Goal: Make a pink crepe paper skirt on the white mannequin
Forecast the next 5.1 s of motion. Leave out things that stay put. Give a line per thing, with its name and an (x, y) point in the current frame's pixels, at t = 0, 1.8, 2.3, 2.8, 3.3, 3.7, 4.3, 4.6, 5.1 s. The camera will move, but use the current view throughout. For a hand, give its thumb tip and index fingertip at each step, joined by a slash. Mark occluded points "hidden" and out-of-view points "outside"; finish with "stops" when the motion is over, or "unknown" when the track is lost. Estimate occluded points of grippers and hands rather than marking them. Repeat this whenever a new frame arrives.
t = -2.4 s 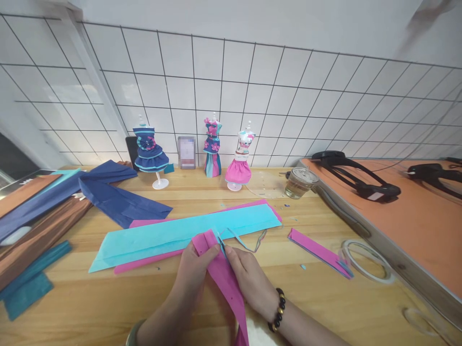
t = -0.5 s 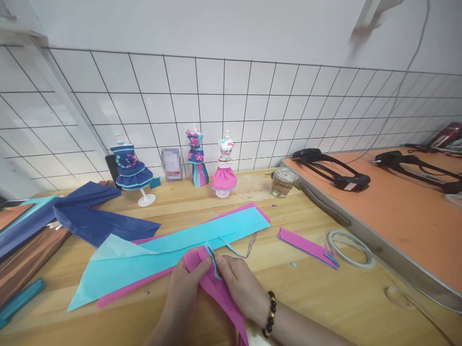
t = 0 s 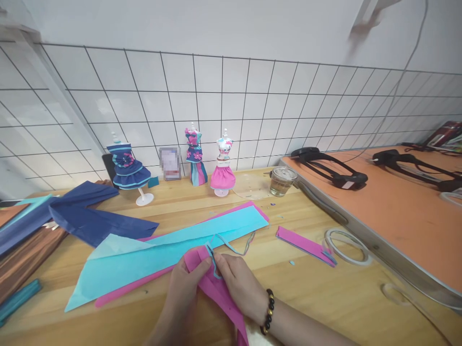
long pink crepe strip with blue edge: (222, 297) (190, 297) (195, 305) (208, 327) (218, 321) (244, 311) (263, 282) (263, 286) (260, 294)
black thread snips: (213, 256) hidden (297, 218) (304, 225) stops
thin blue paper trimming: (214, 267) hidden (281, 225) stops
left hand: (212, 256)/(208, 259) (181, 241)/(182, 237) (197, 249)/(195, 240) (223, 287)/(218, 246) (228, 327)/(240, 279) outside/(259, 325) outside/(249, 317) (220, 333)/(230, 295) (218, 315)/(224, 288)

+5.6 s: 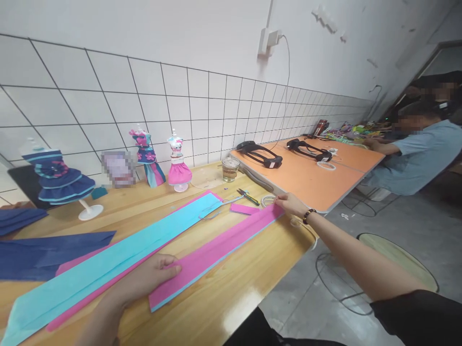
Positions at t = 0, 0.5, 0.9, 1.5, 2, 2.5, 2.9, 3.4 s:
long pink crepe strip with blue edge: (219, 249) (220, 249) (218, 240) (212, 246) (212, 246) (212, 246) (228, 239) (229, 247)
white mannequin with pink skirt: (178, 163) (178, 163) (178, 163) (174, 161) (158, 219) (127, 233) (105, 231) (139, 232)
right hand: (271, 205)/(271, 202) (259, 197)/(255, 195) (189, 162)/(194, 154) (161, 144)/(169, 142) (120, 185)/(135, 177) (91, 223)/(120, 177) (179, 261)/(172, 261) (187, 276)/(183, 281)

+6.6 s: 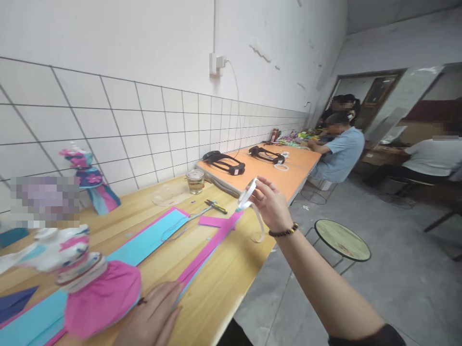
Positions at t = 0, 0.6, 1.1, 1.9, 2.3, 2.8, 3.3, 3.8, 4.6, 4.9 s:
white tape roll: (248, 194) (182, 257) (186, 250) (202, 285) (201, 281) (205, 275) (208, 269) (212, 264) (212, 260) (216, 254)
small blue paper scrap: (239, 209) (176, 305) (176, 297) (173, 327) (172, 331) (172, 323) (177, 322) (175, 324) (175, 321) (178, 330)
right hand: (256, 181)/(258, 179) (200, 250)/(202, 241) (204, 250)/(205, 242) (201, 320)/(197, 281) (209, 304)/(199, 280) (211, 296)/(201, 274) (214, 287)/(201, 270) (217, 286)/(204, 266) (218, 276)/(206, 262) (221, 268)/(210, 254)

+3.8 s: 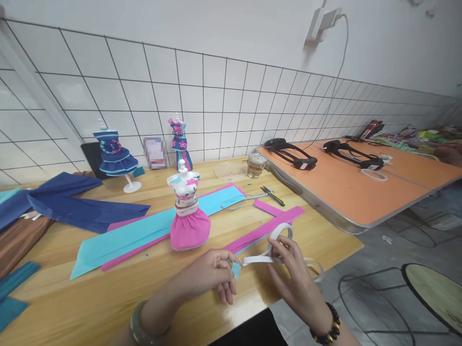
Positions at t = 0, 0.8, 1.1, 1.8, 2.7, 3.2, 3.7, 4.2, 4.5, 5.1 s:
white tape roll: (279, 241) (277, 238) (283, 235) (304, 230) (286, 222) (261, 223) (260, 222) (265, 229) (275, 251) (275, 270)
small blue paper scrap: (236, 270) (236, 267) (237, 275) (241, 284) (233, 307) stops
left hand: (240, 279)/(242, 270) (246, 274)/(242, 270) (246, 282)/(247, 260) (254, 293)/(241, 292) (246, 282)/(241, 287) (247, 265)/(241, 269) (247, 265)/(242, 268) (239, 262)/(234, 264) (236, 267)/(234, 267) (230, 281)/(234, 286)
right hand: (275, 262)/(267, 240) (276, 255)/(268, 238) (281, 249)/(273, 232) (303, 241)/(298, 222) (285, 226)/(284, 208) (259, 231)/(256, 214) (258, 232)/(254, 214) (260, 251)/(266, 225) (268, 283)/(275, 253) (275, 275)/(268, 265)

